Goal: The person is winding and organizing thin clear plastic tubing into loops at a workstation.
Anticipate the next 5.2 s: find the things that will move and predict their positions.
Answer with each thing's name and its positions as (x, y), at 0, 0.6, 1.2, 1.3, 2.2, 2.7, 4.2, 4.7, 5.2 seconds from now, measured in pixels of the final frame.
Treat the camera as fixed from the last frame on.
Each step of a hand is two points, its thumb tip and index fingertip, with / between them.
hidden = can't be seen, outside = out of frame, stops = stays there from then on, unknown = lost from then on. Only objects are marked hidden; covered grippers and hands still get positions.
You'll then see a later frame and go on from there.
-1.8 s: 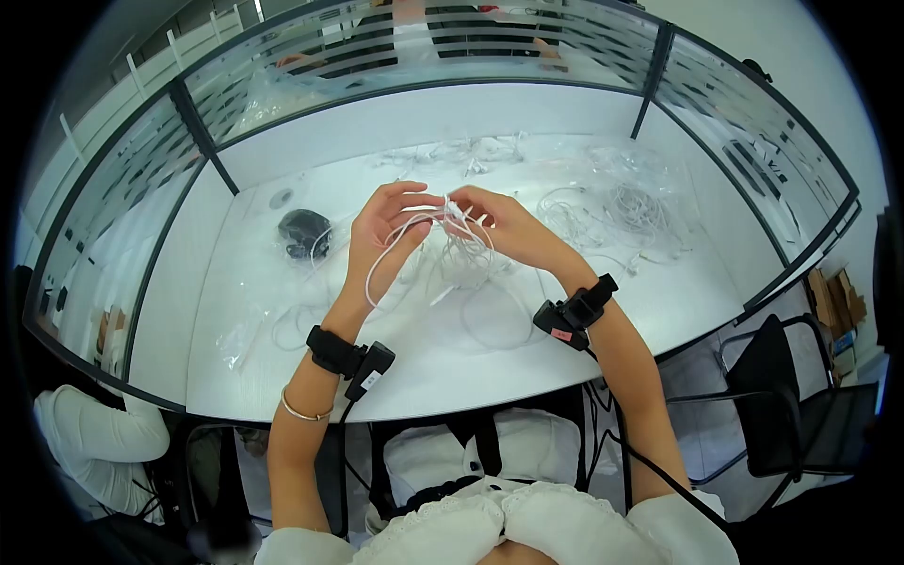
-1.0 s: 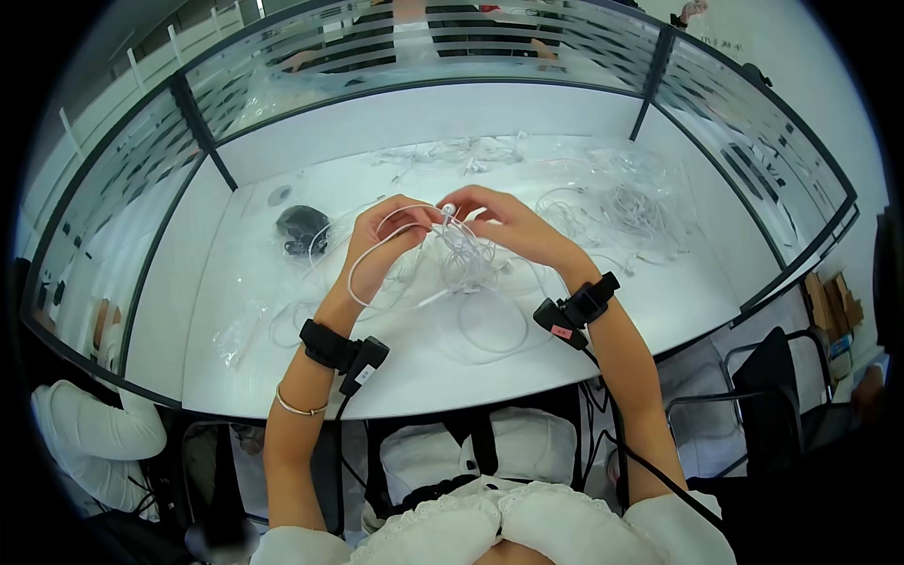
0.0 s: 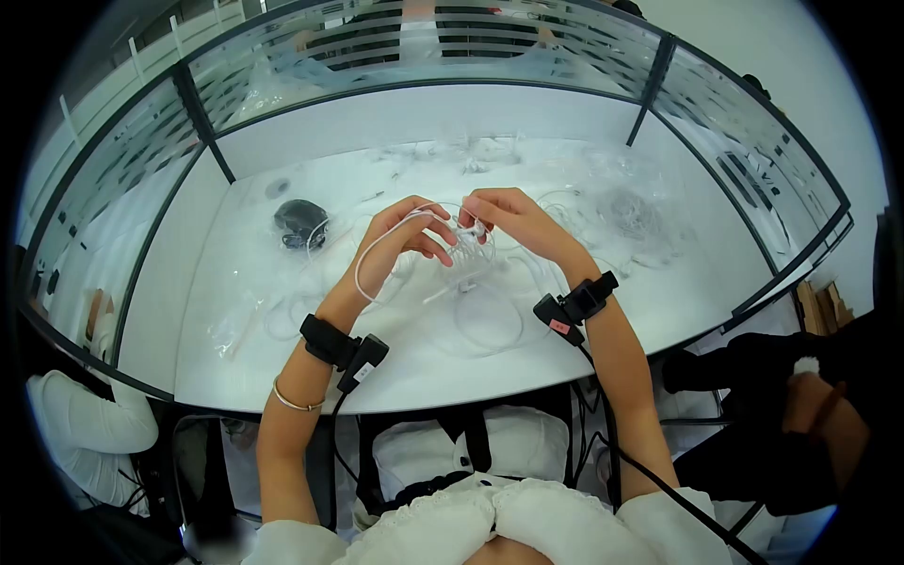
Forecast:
white earphone cable with inline remote: (395, 227) (426, 207) (509, 102) (518, 76) (402, 73) (444, 142) (564, 254) (591, 114) (596, 95)
tangled bunch of white earphone cables: (470, 254) (456, 265) (505, 137) (523, 134) (455, 201) (477, 187) (550, 222) (547, 171) (559, 160)
left hand: (425, 209)/(446, 219) (394, 200)/(387, 178) (359, 192)/(362, 183) (365, 195)/(372, 182) (403, 191)/(390, 148) (338, 142)/(356, 167) (526, 254)/(512, 255) (367, 73)/(372, 106) (229, 64)/(240, 81)
right hand: (469, 206)/(468, 224) (456, 288)/(446, 273) (531, 9)/(508, 20) outside (435, 80)/(428, 104) (527, 129)/(520, 131) (616, 117)/(574, 163) (677, 72)/(643, 107) (658, 57)/(639, 86)

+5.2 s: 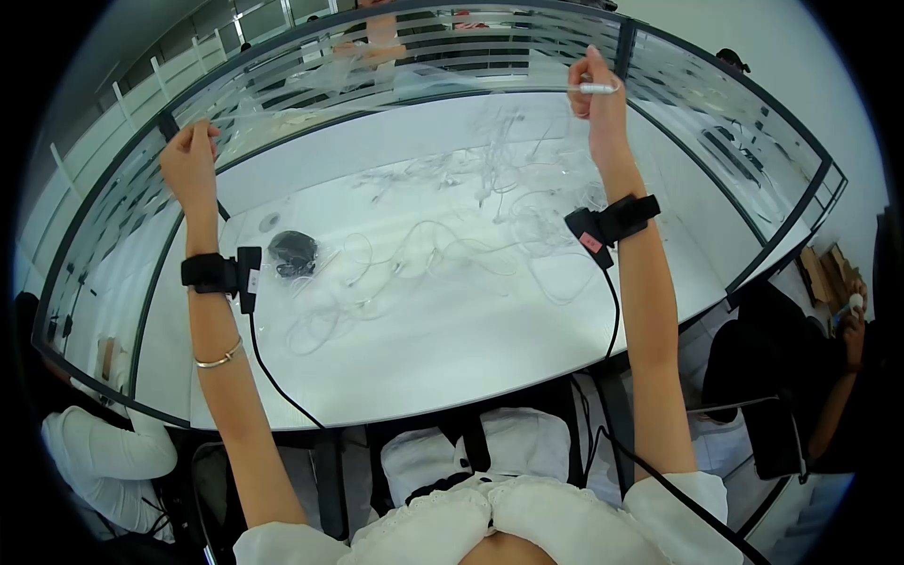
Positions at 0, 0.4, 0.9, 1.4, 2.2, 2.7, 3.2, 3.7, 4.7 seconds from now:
white earphone cable with inline remote: (530, 99) (499, 177) (543, 226) (541, 236) (506, 261) (569, 211) (467, 203) (396, 254) (390, 245)
tangled bunch of white earphone cables: (497, 169) (482, 213) (468, 233) (457, 255) (460, 262) (480, 247) (465, 254) (450, 251) (460, 217)
left hand: (201, 121)/(214, 134) (224, 168)/(242, 160) (286, 294)/(292, 289) (426, 276)/(423, 267) (299, 211)/(307, 214) (348, 222)/(341, 200) (463, 232)/(463, 219) (395, 207)/(413, 242) (381, 207)/(384, 246)
right hand: (592, 47)/(577, 80) (507, 141)/(510, 175) (517, 143)/(499, 199) (484, 186)/(476, 244) (461, 243)/(467, 259) (522, 138)/(487, 190) (390, 179)/(401, 197) (457, 229)/(443, 224) (491, 171)/(485, 184)

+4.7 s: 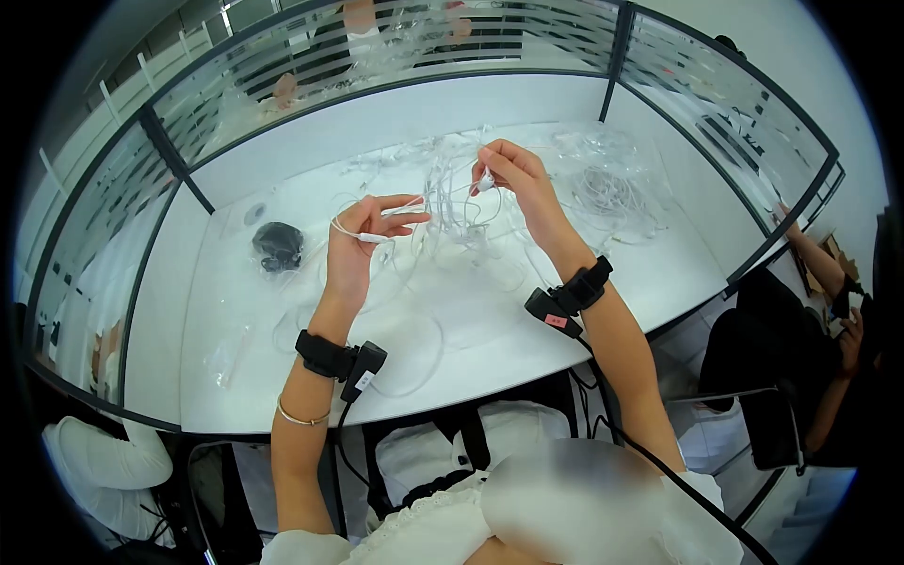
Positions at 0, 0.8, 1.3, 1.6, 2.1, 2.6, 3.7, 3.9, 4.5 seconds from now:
white earphone cable with inline remote: (374, 237) (325, 226) (356, 233) (376, 244) (354, 245) (291, 235) (329, 228) (324, 228) (330, 191)
tangled bunch of white earphone cables: (452, 205) (405, 222) (408, 241) (419, 258) (431, 232) (399, 230) (410, 247) (428, 221) (438, 235)
left hand: (364, 196)/(368, 238) (309, 193)/(316, 228) (346, 197)/(351, 232) (369, 201)/(365, 242) (357, 201)/(349, 243) (273, 199)/(278, 231) (305, 182)/(323, 216) (301, 179)/(317, 212) (319, 139)/(327, 175)
right hand: (485, 154)/(479, 168) (493, 155)/(488, 167) (435, 203)/(436, 187) (428, 233)/(435, 234) (506, 148)/(497, 161) (612, 133)/(606, 142) (424, 224)/(426, 225) (444, 184)/(444, 187) (452, 199)/(453, 189)

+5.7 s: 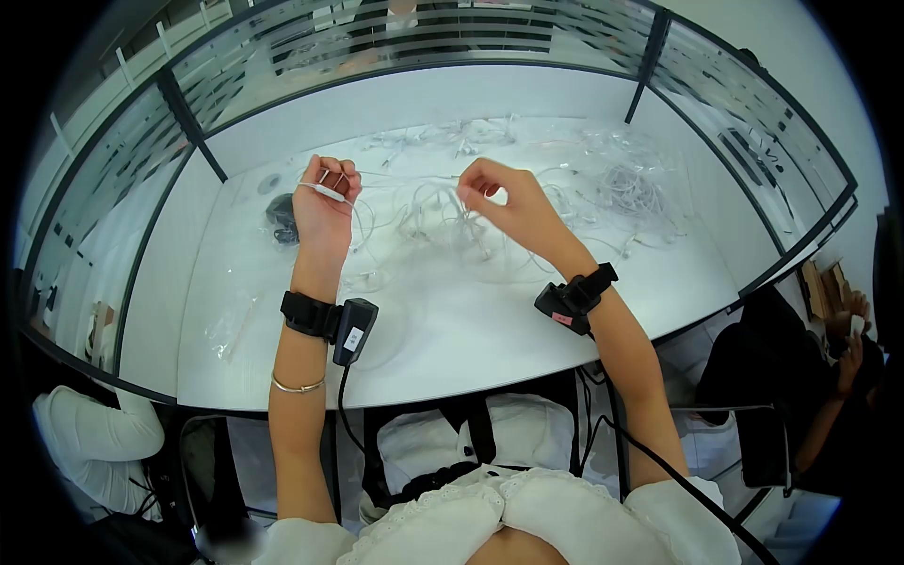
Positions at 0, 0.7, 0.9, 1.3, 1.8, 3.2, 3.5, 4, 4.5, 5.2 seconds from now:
white earphone cable with inline remote: (335, 194) (341, 191) (325, 188) (318, 189) (320, 185) (343, 57) (374, 37) (415, 43) (384, 10) (215, 106)
tangled bunch of white earphone cables: (445, 219) (471, 223) (461, 223) (453, 231) (448, 227) (456, 229) stops
left hand: (315, 156)/(330, 171) (331, 147)/(353, 171) (310, 147)/(335, 169) (298, 151)/(324, 169) (299, 129)/(320, 156) outside outside/(419, 20) (364, 27)/(350, 91) unknown
right hand: (463, 193)/(469, 198) (501, 156)/(496, 168) (484, 176)/(488, 182) (499, 158)/(519, 181) (460, 204)/(468, 202) (393, 156)/(386, 128) (384, 104)/(373, 92) (560, 21)/(538, 55) (501, 135)/(502, 137) (280, 265)/(300, 219)

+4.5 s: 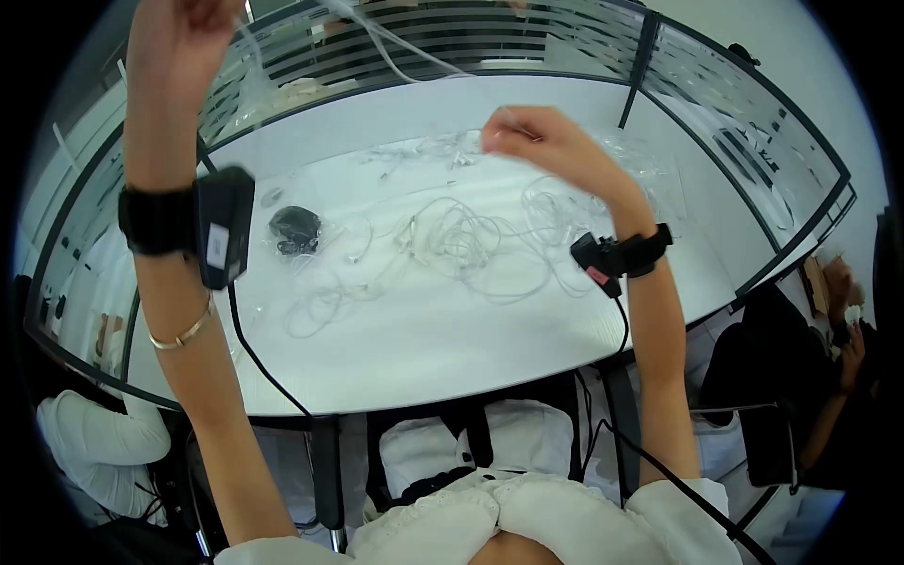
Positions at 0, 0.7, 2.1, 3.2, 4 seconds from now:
white earphone cable with inline remote: (374, 35) (223, 126) (338, 68) (332, 87) (392, 199)
right hand: (489, 147)/(491, 149) (285, 273)/(303, 230) (521, 120)/(538, 147) (560, 121)/(579, 151) (626, 142)/(637, 172)

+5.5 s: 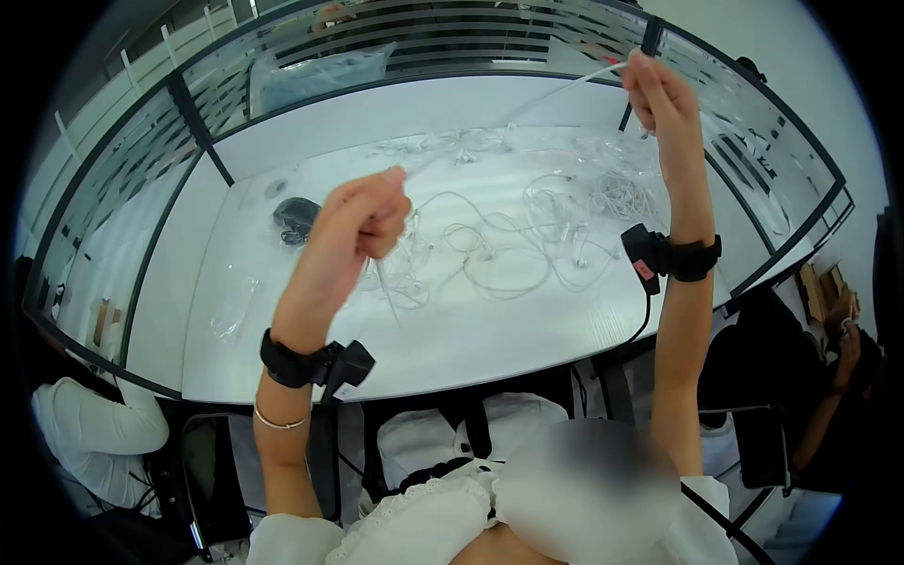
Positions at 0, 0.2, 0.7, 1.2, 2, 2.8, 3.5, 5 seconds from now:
white earphone cable with inline remote: (494, 124) (405, 120) (352, 122) (367, 125) (438, 127) (439, 155) (492, 105) (462, 115)
left hand: (394, 171)/(362, 215) (291, 94)/(280, 142) (249, 56)/(257, 93) (300, 18)/(292, 51) (410, 21)/(455, 48) (429, 65)/(448, 97) (460, 134)/(449, 179) (430, 181)/(429, 221)
right hand: (633, 58)/(622, 92) (569, 121)/(562, 148) (447, 201)/(464, 233) (423, 210)/(438, 243) (473, 18)/(502, 89) (426, 43)/(446, 92) outside/(583, 13) outside/(510, 21)

